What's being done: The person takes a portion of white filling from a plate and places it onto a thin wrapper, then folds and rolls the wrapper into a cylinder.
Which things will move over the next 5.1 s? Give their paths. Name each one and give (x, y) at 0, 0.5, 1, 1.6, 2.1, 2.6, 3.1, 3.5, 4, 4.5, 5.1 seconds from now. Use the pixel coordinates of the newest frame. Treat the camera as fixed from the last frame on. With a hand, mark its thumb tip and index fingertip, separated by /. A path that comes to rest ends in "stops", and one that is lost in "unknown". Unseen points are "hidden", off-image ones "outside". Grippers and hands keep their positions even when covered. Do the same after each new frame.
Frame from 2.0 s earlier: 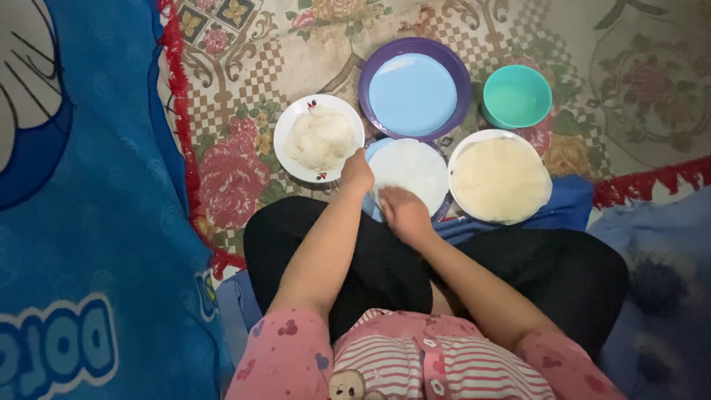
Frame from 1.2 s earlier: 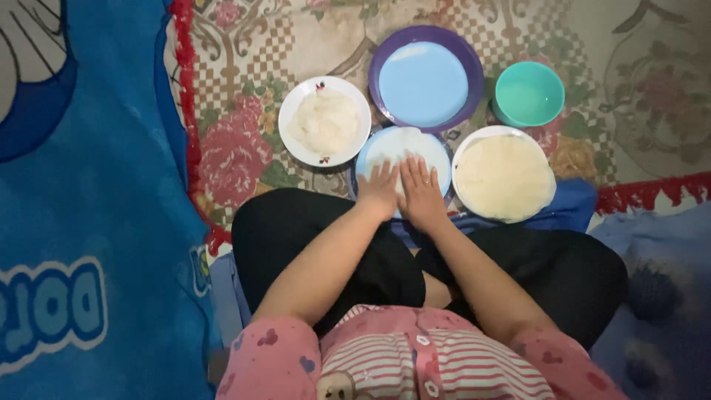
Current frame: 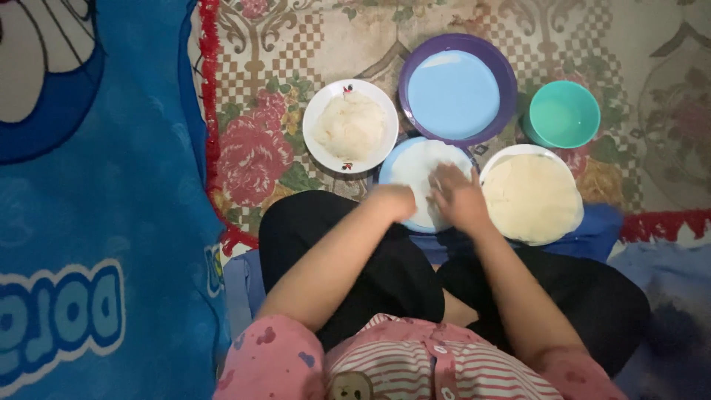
pinch of white shredded filling: hidden hidden hidden hidden hidden hidden hidden (364, 138) (373, 130) (446, 190) (430, 207)
left hand: (409, 204)/(407, 203) (348, 119)/(352, 104) (348, 135)/(348, 132) (357, 139)/(361, 135) (352, 133)/(347, 128) (355, 140)/(357, 142) (347, 130)/(350, 133) (351, 133)/(353, 138) (369, 130)/(372, 129) (440, 192)/(444, 191) (424, 201)/(427, 202)
right hand: (428, 192)/(432, 176) (368, 129)/(365, 118) (367, 136)/(369, 132) (372, 149)/(366, 138) (365, 125)/(366, 122) (370, 152)/(369, 148) (369, 129)/(365, 122) (369, 138)/(371, 136) (376, 131)/(376, 124) (447, 191)/(449, 186) (438, 208)/(436, 206)

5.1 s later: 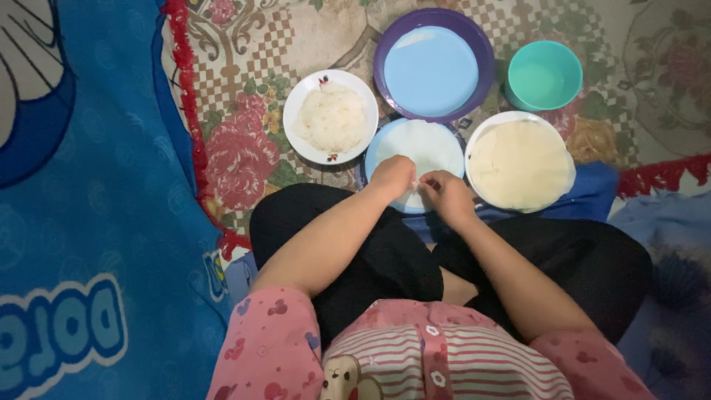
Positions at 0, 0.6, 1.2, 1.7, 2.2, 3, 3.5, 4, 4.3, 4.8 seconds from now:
right hand: (422, 185)/(421, 184) (426, 188)/(424, 186) (422, 192)/(420, 189) (430, 181)/(421, 163) (429, 186)/(419, 175) (416, 200)/(419, 183) (415, 194)/(419, 188) (421, 193)/(424, 190) (421, 196)/(424, 193) (417, 193)/(418, 189)

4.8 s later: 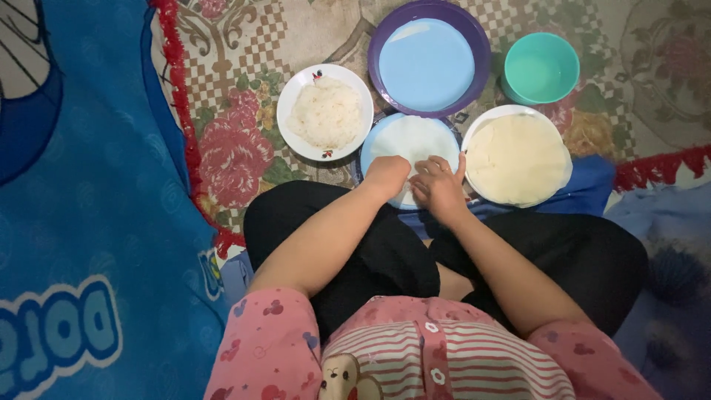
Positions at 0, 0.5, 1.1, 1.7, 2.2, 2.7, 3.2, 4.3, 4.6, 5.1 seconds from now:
pinch of white shredded filling: hidden hidden hidden hidden hidden hidden (335, 131) (373, 131) (402, 165) (413, 183)
left hand: (398, 180)/(395, 181) (400, 178)/(395, 185) (403, 178)/(400, 183) (407, 181)/(401, 183) (346, 130)/(349, 123) (326, 124)/(330, 126) (323, 124)/(326, 127) (371, 135)/(374, 133) (399, 166)/(401, 167) (409, 182)/(409, 186)
right hand: (413, 187)/(414, 183) (411, 187)/(413, 183) (413, 186)/(415, 184) (413, 187)/(415, 184) (395, 167)/(396, 161) (341, 137)/(343, 128) (340, 132)/(344, 130) (379, 136)/(378, 132) (406, 168)/(405, 164) (416, 185)/(416, 183)

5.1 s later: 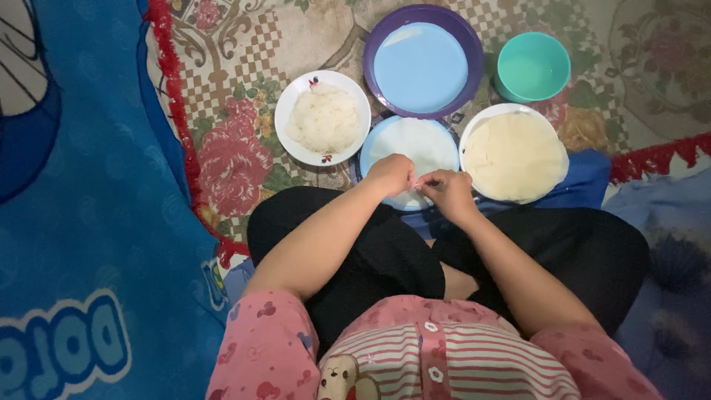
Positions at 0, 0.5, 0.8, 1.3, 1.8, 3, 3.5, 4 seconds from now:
left hand: (410, 184)/(411, 188) (410, 187)/(412, 186) (407, 188)/(411, 184) (403, 186)/(405, 183) (399, 185)/(403, 179) (400, 179)/(402, 183) (390, 156)/(388, 147) (335, 130)/(338, 133)
right hand: (417, 187)/(418, 185) (420, 189)/(420, 186) (419, 191)/(419, 188) (424, 193)/(421, 186) (423, 192)/(423, 189) (418, 190)/(420, 186) (407, 168)/(406, 165) (357, 137)/(355, 130)

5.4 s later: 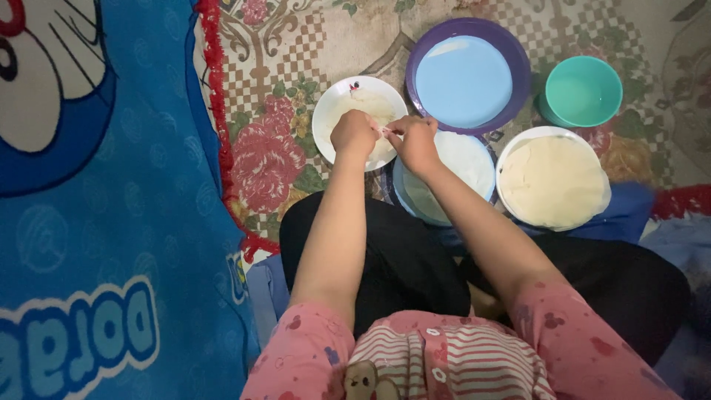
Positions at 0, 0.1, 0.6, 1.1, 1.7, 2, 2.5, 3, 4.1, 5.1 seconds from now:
pinch of white shredded filling: (382, 132) (387, 130) (448, 168) (448, 197) (432, 199) (436, 201) (443, 205) (447, 206) stops
left hand: (373, 133)/(377, 133) (380, 133)/(382, 133) (445, 170)/(445, 168) (440, 198)/(439, 195) (429, 197)/(419, 179) (433, 196)/(426, 180) (434, 194)/(432, 188) (434, 189)/(433, 195) (434, 198)/(439, 199) (433, 201)/(437, 200)
right hand: (386, 134)/(385, 131) (388, 131)/(389, 128) (448, 170)/(448, 167) (449, 198)/(449, 193) (434, 199)/(434, 196) (439, 201)/(441, 197) (446, 207)/(448, 202) (457, 204)/(458, 198) (449, 213)/(451, 202) (454, 214)/(460, 202)

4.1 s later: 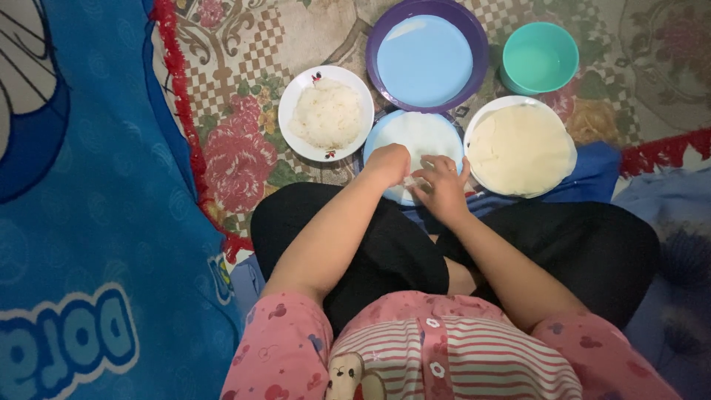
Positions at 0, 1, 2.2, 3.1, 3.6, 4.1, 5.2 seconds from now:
left hand: (400, 176)/(405, 177) (400, 180)/(403, 178) (403, 180)/(410, 173) (376, 138)/(378, 128) (336, 137)/(333, 127) (331, 130)/(334, 134) (342, 122)/(343, 118)
right hand: (414, 189)/(414, 178) (420, 189)/(423, 177) (420, 188)/(422, 182) (415, 169)/(415, 167) (352, 139)/(348, 135) (350, 141)/(348, 134) (351, 125)/(348, 121)

